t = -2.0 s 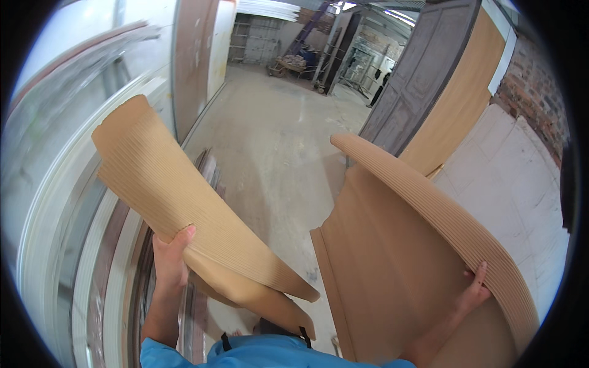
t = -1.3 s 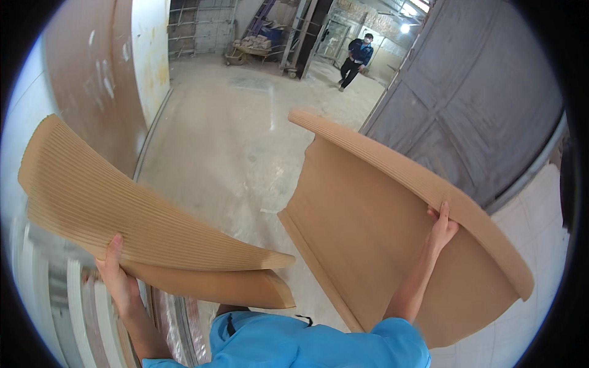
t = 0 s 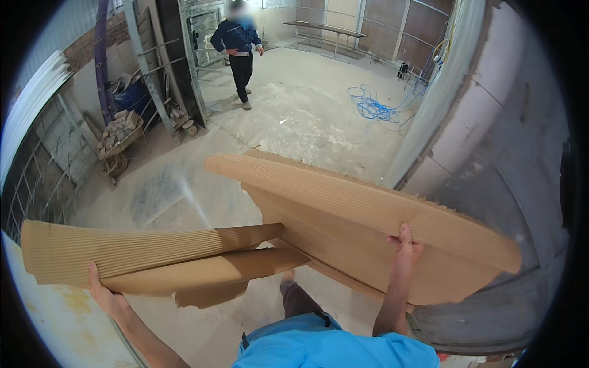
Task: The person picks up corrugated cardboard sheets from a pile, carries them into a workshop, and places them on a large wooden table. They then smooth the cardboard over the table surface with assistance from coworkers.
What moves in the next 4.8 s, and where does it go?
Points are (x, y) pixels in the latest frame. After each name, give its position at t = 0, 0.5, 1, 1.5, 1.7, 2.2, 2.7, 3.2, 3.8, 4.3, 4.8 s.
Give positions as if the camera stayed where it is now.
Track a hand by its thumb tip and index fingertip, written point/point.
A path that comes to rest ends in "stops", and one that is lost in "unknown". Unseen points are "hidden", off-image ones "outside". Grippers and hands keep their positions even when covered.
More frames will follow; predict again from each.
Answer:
folded corrugated cardboard sheet with holes: (152, 258) (179, 122) (233, 66) (258, 50) (264, 47) (286, 37) (295, 32) (305, 32) (311, 33) (317, 34) (323, 39)
wide corrugated cardboard sheet with curled edge: (368, 225) (323, 116) (326, 74) (336, 61) (338, 56) (341, 49) (343, 45) (353, 48) (369, 53) (374, 53) (384, 49)
left hand: (90, 265)/(92, 258) (141, 108)/(138, 111) (209, 47)/(205, 51) (239, 34)/(234, 36) (249, 33)/(244, 36) (273, 23)/(272, 26) (287, 23)/(284, 25) (296, 23)/(294, 24) (305, 25)/(303, 26) (310, 27)/(309, 28) (315, 26)/(314, 27)
right hand: (404, 223)/(403, 219) (330, 110)/(330, 111) (346, 71)/(349, 72) (346, 55)/(347, 57) (351, 50)/(352, 51) (356, 45)/(356, 46) (358, 38)/(358, 39) (369, 41)/(369, 43) (382, 46)/(383, 48) (386, 46)/(387, 48) (393, 43)/(393, 45)

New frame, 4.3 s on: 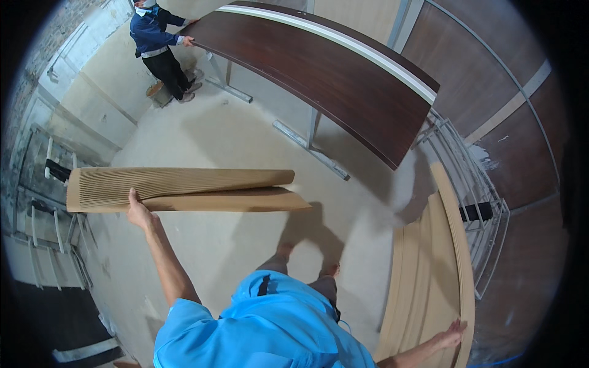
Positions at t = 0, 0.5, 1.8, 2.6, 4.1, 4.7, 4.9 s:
folded corrugated cardboard sheet with holes: (184, 190) (203, 207) (462, 195) (448, 285) hidden hidden hidden
wide corrugated cardboard sheet with curled edge: (428, 276) (473, 257) (447, 289) hidden hidden hidden hidden
dark wooden door panel with white stripe: (318, 72) (318, 72) (318, 72) (318, 72) (325, 76) (330, 72) (336, 64)
left hand: (130, 190)/(132, 190) (129, 214)/(131, 219) (520, 211)/(524, 190) (429, 293)/(422, 282) (363, 192)/(353, 192) (390, 209)/(380, 212) (411, 201)/(401, 206)
right hand: (465, 326)/(465, 321) (509, 262)/(507, 261) (446, 312)/(440, 311) (372, 361)/(368, 362) (421, 97)/(413, 103) (423, 67)/(416, 74) (419, 52)/(412, 58)

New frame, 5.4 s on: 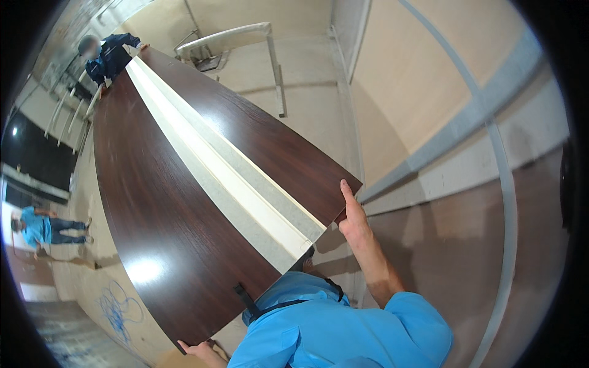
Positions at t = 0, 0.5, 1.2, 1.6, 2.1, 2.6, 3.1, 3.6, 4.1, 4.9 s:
dark wooden door panel with white stripe: (184, 175) (117, 222) (75, 210) (87, 165) (126, 88) (114, 77) (144, 56) (150, 66) (137, 70) (138, 76)
left hand: (174, 338)/(180, 329) outside outside (231, 360)/(238, 353) (287, 150)/(283, 167) (263, 71)/(267, 92) (265, 34)/(269, 51) (260, 38)/(253, 52) (261, 39)/(259, 53) (260, 41)/(272, 48)
right hand: (343, 181)/(336, 183) (266, 174)/(264, 176) (138, 106)/(144, 117) (156, 69)/(160, 82) (172, 48)/(172, 55) (152, 50)/(155, 58) (156, 51)/(159, 57) (151, 52)/(153, 59) (155, 51)/(158, 59) (156, 50)/(160, 60)

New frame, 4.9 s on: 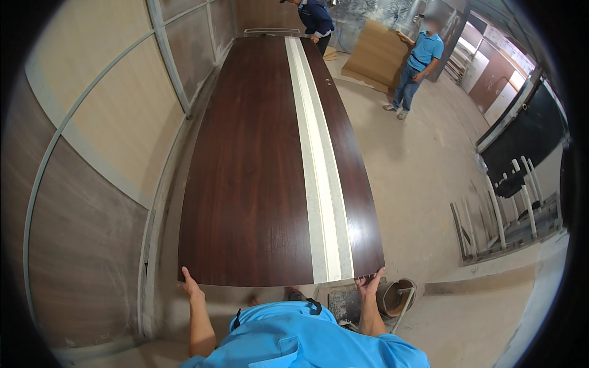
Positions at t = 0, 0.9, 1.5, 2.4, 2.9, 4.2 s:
dark wooden door panel with white stripe: (274, 133) (281, 143) stops
left hand: (182, 269)/(179, 276) (211, 256)/(203, 246) (222, 259)/(212, 249) (248, 264)/(237, 255) (250, 263)/(240, 254) (236, 252)/(227, 245)
right hand: (383, 268)/(369, 264) (342, 319)/(340, 322) (359, 295)/(356, 297) (364, 291)/(363, 295) (376, 287)/(374, 289) (386, 278)/(384, 279)

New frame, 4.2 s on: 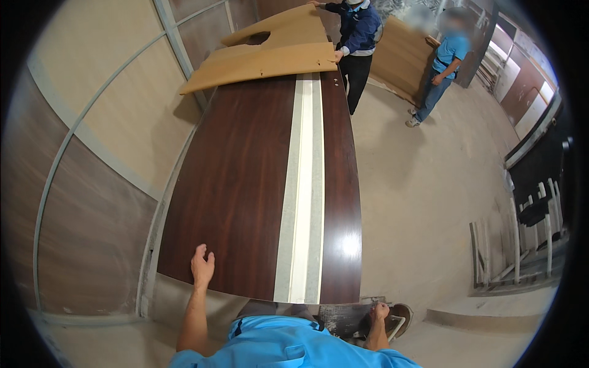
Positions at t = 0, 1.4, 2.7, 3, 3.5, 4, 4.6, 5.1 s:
folded corrugated cardboard sheet with holes: (271, 51) (241, 95) (242, 96) (235, 92) (232, 111) (235, 124) (241, 122) (237, 120)
left hand: (211, 254)/(205, 245) (239, 126)/(234, 115) (236, 136)/(235, 131) (216, 127)/(215, 113) (221, 186)/(226, 176) (208, 219)/(215, 212) (197, 231)/(203, 225) (202, 234)/(205, 226)
right hand: (378, 302)/(376, 302) (353, 299)/(359, 295) (337, 89)/(331, 93) (317, 165)/(321, 165) (300, 194)/(308, 176) (279, 224)/(272, 211) (268, 241)/(263, 225) (271, 240)/(265, 224)

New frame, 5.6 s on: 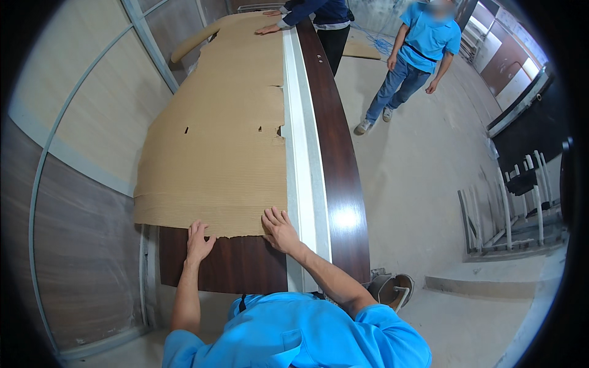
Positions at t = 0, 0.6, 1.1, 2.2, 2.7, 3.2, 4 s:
folded corrugated cardboard sheet with holes: (225, 118) (226, 116) (227, 116) (229, 129) (218, 141) (222, 139) (223, 136)
left hand: (214, 237)/(206, 226) (218, 235)/(208, 226) (213, 240)/(211, 234) (220, 247)/(220, 242) (230, 252)/(225, 245) (178, 243)/(172, 245) unknown
right hand: (266, 235)/(264, 216) (271, 235)/(270, 219) (283, 234)/(275, 222) (296, 237)/(287, 228) (295, 244)/(287, 231) stops

